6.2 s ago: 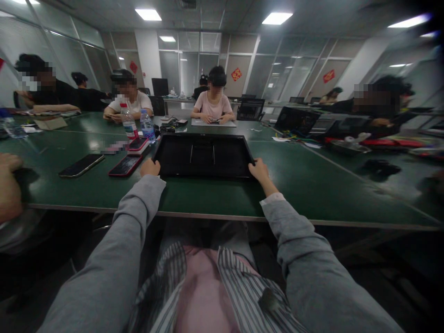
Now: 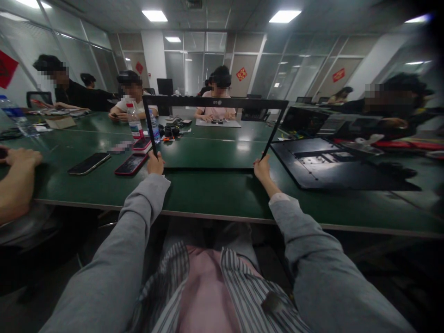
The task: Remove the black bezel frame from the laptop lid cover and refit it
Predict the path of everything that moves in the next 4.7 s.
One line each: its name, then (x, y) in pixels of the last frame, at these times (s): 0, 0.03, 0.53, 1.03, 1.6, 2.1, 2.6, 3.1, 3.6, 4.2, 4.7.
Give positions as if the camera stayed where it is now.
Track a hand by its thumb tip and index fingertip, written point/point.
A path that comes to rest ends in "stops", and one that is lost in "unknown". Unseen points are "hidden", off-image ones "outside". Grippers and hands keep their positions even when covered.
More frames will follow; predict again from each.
black bezel frame: (212, 133) (212, 133) (208, 155) stops
left hand: (159, 154)/(156, 152) (159, 154)/(156, 152) (164, 162)/(164, 163) stops

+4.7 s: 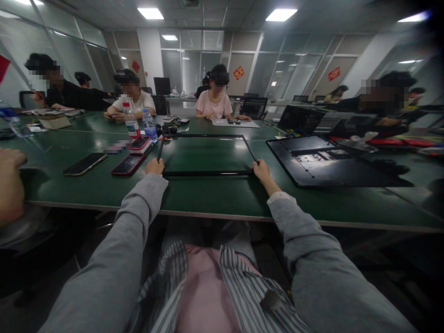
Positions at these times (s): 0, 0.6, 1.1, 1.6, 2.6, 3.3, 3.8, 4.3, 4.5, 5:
black bezel frame: (206, 154) (205, 155) (205, 155) (206, 155) (209, 135) (206, 150) (206, 156) stops
left hand: (162, 160)/(163, 165) (162, 161)/(162, 165) (162, 162)/(161, 165) (162, 161)/(161, 164) (156, 149)/(154, 147) (160, 157)/(159, 157) (161, 160)/(160, 162) stops
right hand: (254, 163)/(253, 164) (254, 163)/(252, 164) (254, 163)/(253, 164) (254, 164)/(253, 163) (258, 158)/(260, 155) (255, 163)/(255, 160) (255, 165)/(255, 163) stops

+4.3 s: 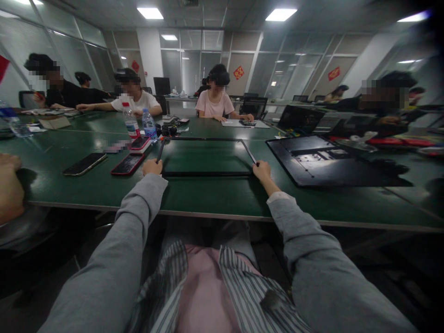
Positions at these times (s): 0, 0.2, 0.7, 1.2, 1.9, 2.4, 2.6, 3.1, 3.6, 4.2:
black bezel frame: (205, 157) (205, 157) (205, 157) (206, 157) (206, 157) (206, 157) (209, 135) (210, 132) (206, 147) (205, 158)
left hand: (161, 161)/(159, 163) (161, 161)/(159, 163) (161, 162)/(159, 163) (161, 162)/(159, 164) (162, 162)/(160, 164) (161, 160)/(160, 162) (157, 152)/(155, 149) (154, 152)/(151, 148) (157, 156)/(155, 153) (161, 163)/(164, 160)
right hand: (254, 165)/(255, 164) (254, 165)/(255, 164) (254, 166)/(254, 164) (254, 165)/(255, 164) (254, 166)/(255, 165) (255, 164)/(255, 163) (261, 157)/(263, 153) (257, 156)/(258, 154) (255, 159)/(254, 158) (251, 164)/(252, 159)

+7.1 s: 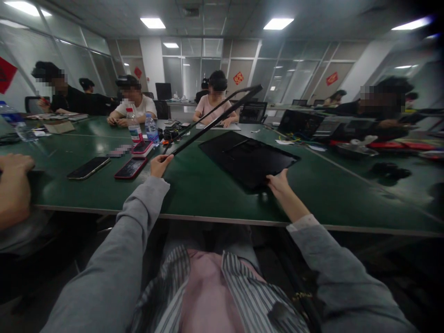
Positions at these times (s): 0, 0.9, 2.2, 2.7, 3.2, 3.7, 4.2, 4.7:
black bezel frame: (210, 122) (207, 152) (206, 156) stops
black laptop lid cover: (246, 157) (207, 156) stops
left hand: (174, 155)/(169, 158) (180, 167)/(174, 164) (164, 164)/(161, 162) stops
right hand: (263, 172)/(272, 161) (253, 156)/(256, 153) (253, 165)/(252, 159) stops

